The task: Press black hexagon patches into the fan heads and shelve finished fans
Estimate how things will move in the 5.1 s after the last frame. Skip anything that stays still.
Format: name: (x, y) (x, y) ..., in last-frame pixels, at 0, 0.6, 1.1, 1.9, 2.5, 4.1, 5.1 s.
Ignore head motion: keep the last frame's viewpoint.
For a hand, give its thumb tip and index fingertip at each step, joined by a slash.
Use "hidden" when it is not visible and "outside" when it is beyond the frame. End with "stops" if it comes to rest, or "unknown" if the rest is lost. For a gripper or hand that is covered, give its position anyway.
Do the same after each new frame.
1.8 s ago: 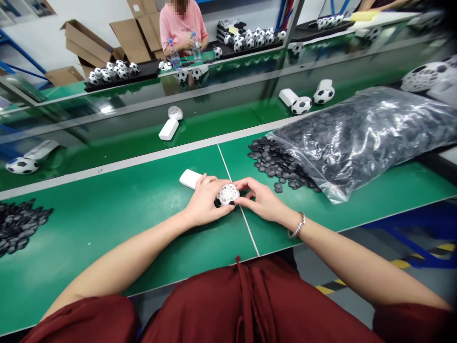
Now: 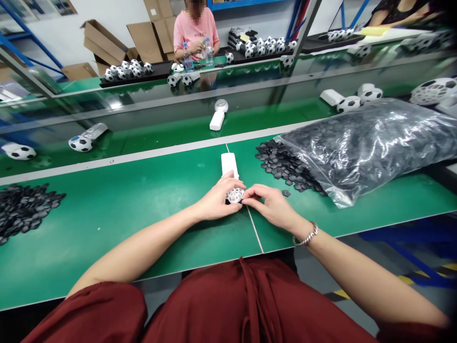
white soccer-ball handheld fan: (231, 181) (241, 183) (244, 177) (239, 184) (226, 183) (210, 116) (265, 99)
white soccer-ball handheld fan: (19, 151) (19, 151) (19, 151) (19, 151) (19, 151) (19, 151) (235, 175)
black hexagon patch: hidden hidden hidden (249, 191) (228, 193) hidden hidden
left hand: (239, 205)/(246, 191) (241, 206)/(245, 191) (238, 203)/(244, 190) (222, 200)/(230, 179) (230, 198)/(232, 181) (218, 135)/(208, 119) (230, 189)/(222, 183)
right hand: (243, 200)/(243, 202) (240, 200)/(245, 199) (244, 195)/(247, 196) (253, 192)/(245, 190) (231, 193)/(229, 193) unknown

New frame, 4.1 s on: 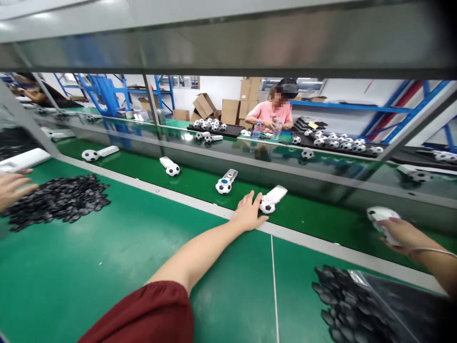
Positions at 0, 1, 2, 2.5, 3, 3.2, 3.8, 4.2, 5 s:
white soccer-ball handheld fan: (170, 167) (263, 286) (274, 335) (275, 340) (276, 338) (277, 337) (267, 324) (257, 310) (258, 307)
black hexagon patch: hidden (336, 317) outside outside outside outside hidden hidden hidden
left hand: (269, 216)/(263, 193) (266, 331)/(255, 302) outside/(292, 315) outside/(304, 331) outside/(300, 335) outside/(302, 338) outside/(301, 335) outside/(295, 324) (252, 342)/(297, 331)

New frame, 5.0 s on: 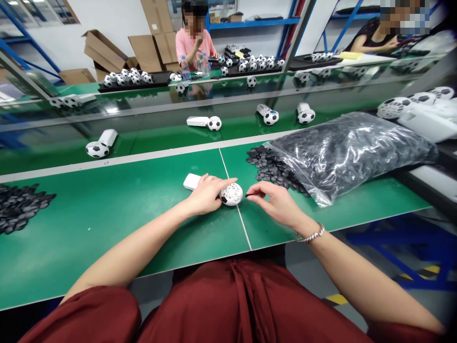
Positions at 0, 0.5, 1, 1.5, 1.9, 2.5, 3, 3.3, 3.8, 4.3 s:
white soccer-ball handheld fan: (221, 191) (221, 192) (221, 191) (220, 189) (221, 190) (227, 187) (229, 185) (230, 183) (229, 188) (230, 191)
black hexagon patch: (248, 195) (242, 197) (236, 201) (236, 199) hidden hidden hidden hidden hidden hidden
black hexagon patch: hidden hidden hidden hidden (259, 182) (243, 200) (238, 204) (237, 204) hidden hidden
black hexagon patch: hidden hidden hidden hidden hidden hidden hidden hidden (256, 174) (229, 202)
left hand: (217, 199)/(236, 180) (229, 208)/(236, 180) (240, 207)/(237, 181) (239, 203)/(237, 182) (239, 207)/(238, 184) (229, 213)/(244, 194) (239, 210)/(244, 195) (237, 210)/(242, 187) (234, 214)/(242, 191) (217, 212)/(229, 193)
right hand: (249, 196)/(247, 196) (247, 199)/(247, 199) (239, 200)/(240, 201) (237, 199)/(242, 199) (257, 185)/(258, 185) (248, 199)/(243, 203) (238, 204)/(239, 198) (237, 202)/(242, 196) (259, 179)/(256, 181) (232, 203)/(230, 204)

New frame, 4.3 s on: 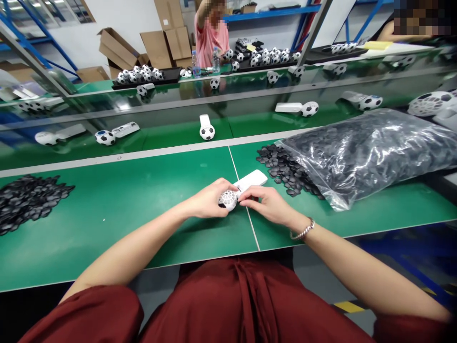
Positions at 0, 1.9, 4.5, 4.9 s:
white soccer-ball handheld fan: (240, 190) (192, 126) (249, 119) (249, 119)
white soccer-ball handheld fan: (59, 135) (59, 135) (150, 167) (193, 210)
left hand: (226, 210)/(238, 192) (198, 143)/(186, 128) (164, 179)/(158, 174) (192, 221)/(210, 204)
right hand: (241, 202)/(239, 203) (294, 196)/(293, 191) (291, 197)/(288, 193) (296, 196)/(295, 193)

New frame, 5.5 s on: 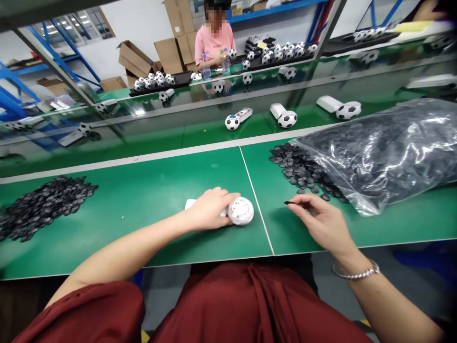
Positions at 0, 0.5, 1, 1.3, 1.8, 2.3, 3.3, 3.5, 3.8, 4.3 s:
white soccer-ball handheld fan: (230, 210) (248, 196) (249, 194) (250, 193) (250, 195) (250, 189) (249, 187) (251, 187) (256, 185) (259, 185)
black hexagon patch: (288, 202) (256, 204) (256, 203) (256, 202) hidden hidden hidden hidden hidden hidden
black hexagon patch: hidden hidden hidden hidden (300, 190) (269, 203) (263, 203) hidden hidden hidden
black hexagon patch: hidden hidden hidden hidden hidden hidden hidden (318, 196) (323, 199) (286, 206)
left hand: (232, 218)/(241, 196) (258, 210)/(255, 181) (259, 210)/(256, 184) (260, 209)/(257, 185) (245, 202)/(259, 183) (265, 214)/(262, 183) (265, 210)/(263, 187) (263, 214)/(261, 187) (262, 214)/(267, 189) (250, 213)/(272, 199)
right hand: (290, 204)/(289, 203) (259, 205)/(259, 207) (259, 204)/(261, 201) (257, 204)/(260, 189) (301, 191)/(299, 190) (271, 203)/(269, 205) (271, 199)/(272, 193) (315, 196)/(316, 197) (323, 200)/(322, 198) (289, 207)/(286, 209)

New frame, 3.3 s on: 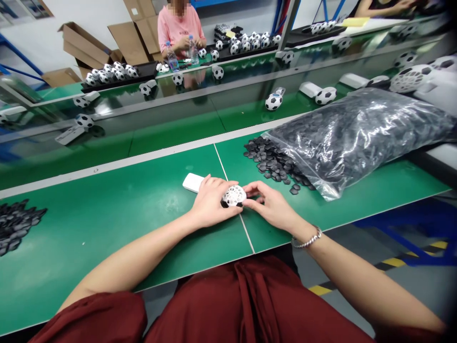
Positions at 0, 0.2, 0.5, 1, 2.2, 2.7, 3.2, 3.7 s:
white soccer-ball handheld fan: (222, 192) (223, 192) (227, 188) (230, 188) (232, 186) (234, 187) (228, 188) (229, 197)
black hexagon patch: hidden (290, 188) (295, 190) (261, 204) (240, 208) hidden hidden hidden
black hexagon patch: hidden hidden hidden hidden hidden (299, 183) (296, 190) (238, 205)
left hand: (243, 211)/(239, 186) (241, 215)/(238, 186) (240, 215)/(243, 188) (228, 217)/(247, 199) (242, 213)/(247, 197) (237, 215)/(246, 198) (223, 212)/(232, 193) (212, 218)/(228, 197)
right hand: (247, 199)/(248, 192) (288, 189)/(289, 189) (295, 191)/(294, 189) (264, 205)/(262, 207) (240, 207)/(244, 207) (301, 186)/(303, 184) (295, 191)/(294, 191) (242, 207)/(237, 207)

